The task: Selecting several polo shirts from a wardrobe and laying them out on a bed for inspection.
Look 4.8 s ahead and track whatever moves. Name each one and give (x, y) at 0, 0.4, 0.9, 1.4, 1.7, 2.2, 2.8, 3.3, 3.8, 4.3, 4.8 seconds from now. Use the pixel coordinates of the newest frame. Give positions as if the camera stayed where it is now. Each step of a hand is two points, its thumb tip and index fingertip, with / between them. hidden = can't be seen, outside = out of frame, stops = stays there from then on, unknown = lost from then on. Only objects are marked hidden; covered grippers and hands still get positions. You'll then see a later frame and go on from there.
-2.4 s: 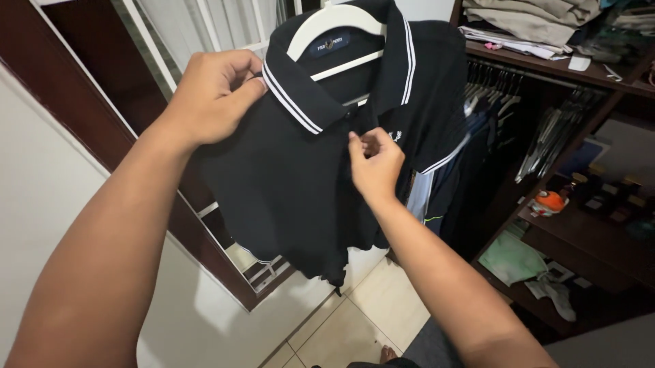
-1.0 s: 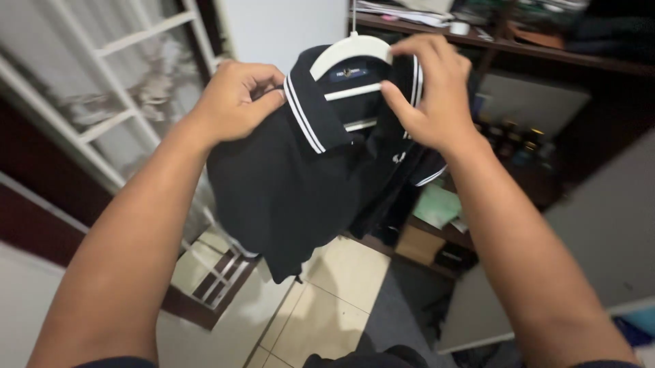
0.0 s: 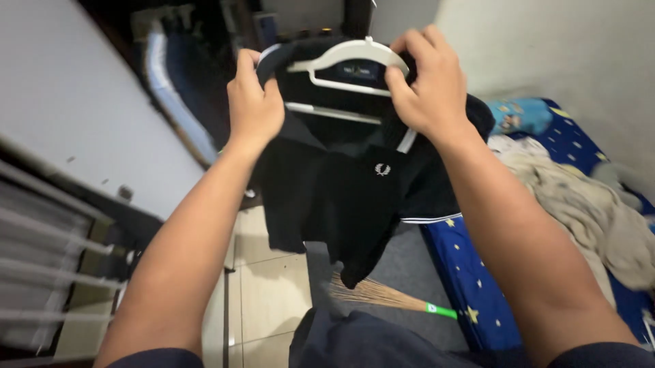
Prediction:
black polo shirt with white-striped collar: (343, 174) (415, 197) (487, 273) (463, 349) outside outside (441, 314) (439, 322) (487, 366) outside outside
white plastic hanger: (353, 72) (479, 131) (559, 242) (546, 297) (565, 327) (580, 315) outside outside hidden hidden hidden
left hand: (269, 74)/(263, 62) (393, 100)/(393, 93) (489, 173)/(492, 173) (493, 243)/(499, 245) (504, 267)/(512, 271) (523, 271)/(529, 275) (493, 294)/(502, 296) (509, 309)/(516, 308) (539, 310)/(547, 305) (505, 313)/(523, 317) (536, 311)/(556, 302)
right hand: (390, 66)/(401, 53) (515, 135)/(527, 132) (605, 273)/(605, 270) (581, 348)/(579, 349) outside outside outside (554, 351)/(552, 308) outside outside outside

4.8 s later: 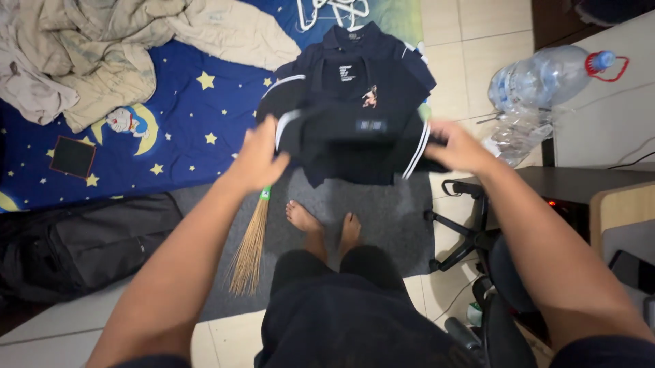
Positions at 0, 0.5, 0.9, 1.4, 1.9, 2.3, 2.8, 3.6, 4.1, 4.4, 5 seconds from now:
black polo shirt with white-striped collar: (348, 143) (352, 177) (359, 202) (337, 132) (337, 132) (337, 132) hidden hidden hidden hidden hidden
left hand: (284, 154)/(278, 131) (284, 181)/(276, 178) (288, 186)/(294, 179) (304, 94)/(294, 72) (189, 239)/(178, 230) (51, 360)/(36, 362) outside outside outside outside unknown
right hand: (423, 150)/(409, 138) (425, 179)/(418, 172) (421, 192)/(412, 187) (392, 91)/(392, 89) (256, 184)/(251, 181) (82, 299)/(68, 298) outside outside outside outside outside

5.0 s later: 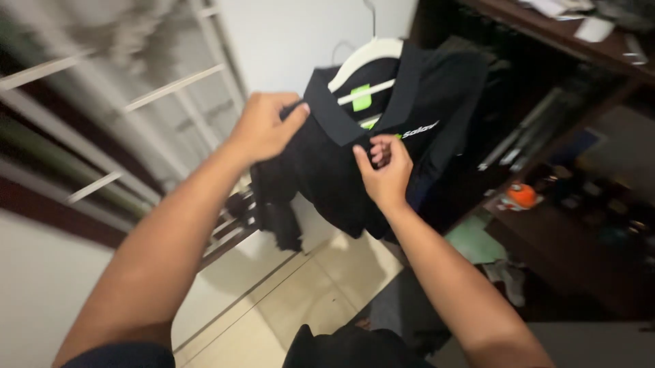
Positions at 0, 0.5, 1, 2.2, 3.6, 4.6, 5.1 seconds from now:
black polo shirt with green placket: (353, 164) (168, 255) (144, 271) (160, 265) (212, 307) outside outside
white plastic hanger: (366, 70) (140, 127) (4, 115) (72, 133) (191, 191) outside outside
left hand: (305, 109)/(292, 116) (35, 155)/(46, 141) outside outside/(3, 195) (111, 229)/(118, 219) (356, 302)/(352, 292) outside
right hand: (356, 149)/(371, 143) (206, 149)/(231, 150) (167, 148)/(183, 152) (206, 172)/(208, 172) (330, 164)/(338, 143) outside outside

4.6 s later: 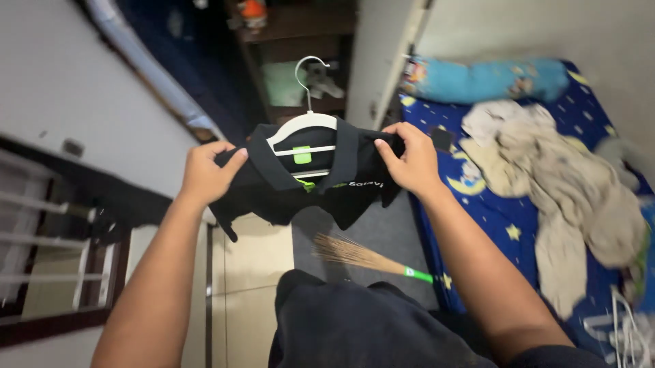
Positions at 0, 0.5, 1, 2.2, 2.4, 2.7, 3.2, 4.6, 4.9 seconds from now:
black polo shirt with green placket: (312, 194) (439, 222) (551, 260) (488, 267) (475, 251) (510, 292) (549, 321) outside outside
white plastic hanger: (307, 136) (551, 160) outside outside outside outside hidden hidden hidden
left hand: (244, 153)/(238, 154) (473, 136)/(451, 112) outside outside outside/(648, 250) outside outside (507, 344)/(504, 337) (581, 329)/(588, 313)
right hand: (381, 144)/(388, 135) (572, 156)/(580, 151) outside outside outside outside outside outside outside

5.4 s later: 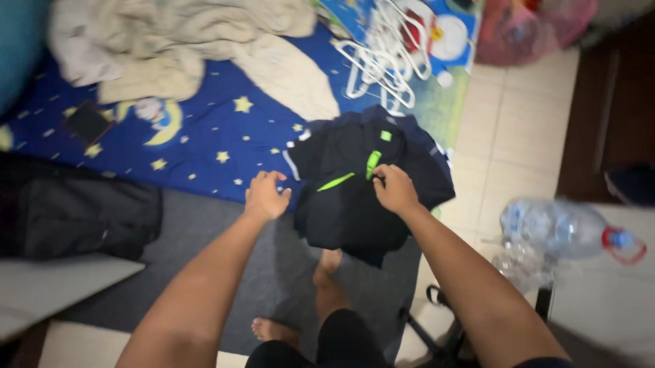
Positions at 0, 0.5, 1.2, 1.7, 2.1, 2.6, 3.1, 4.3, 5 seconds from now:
left hand: (288, 192)/(280, 180) (25, 284)/(18, 277) outside outside outside outside outside outside outside
right hand: (375, 180)/(376, 173) (88, 205)/(77, 195) outside outside outside outside outside outside outside

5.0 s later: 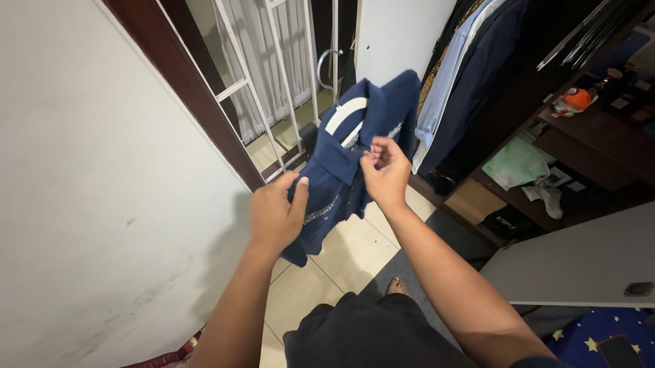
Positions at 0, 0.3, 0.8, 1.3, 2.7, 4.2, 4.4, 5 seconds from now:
navy button-up shirt with chest lettering: (343, 179) (350, 181) (359, 190) (371, 178) (373, 172) (379, 197) (385, 202) (408, 219)
white plastic hanger: (346, 116) (353, 108) (366, 110) (389, 99) (375, 76) (404, 152) (418, 155) (548, 119)
left hand: (306, 179)/(305, 182) (314, 174)/(310, 177) (317, 167)/(313, 171) (328, 150)/(324, 154) (356, 102)/(318, 82) (328, 148)/(332, 145) (327, 155)/(340, 144) (463, 194)/(473, 183)
right hand: (365, 151)/(370, 143) (371, 141)/(375, 143) (397, 151)/(401, 154) (408, 146)/(404, 150) (388, 71)/(395, 62) (450, 148)/(443, 150) (465, 147)/(459, 151) (616, 162)/(590, 164)

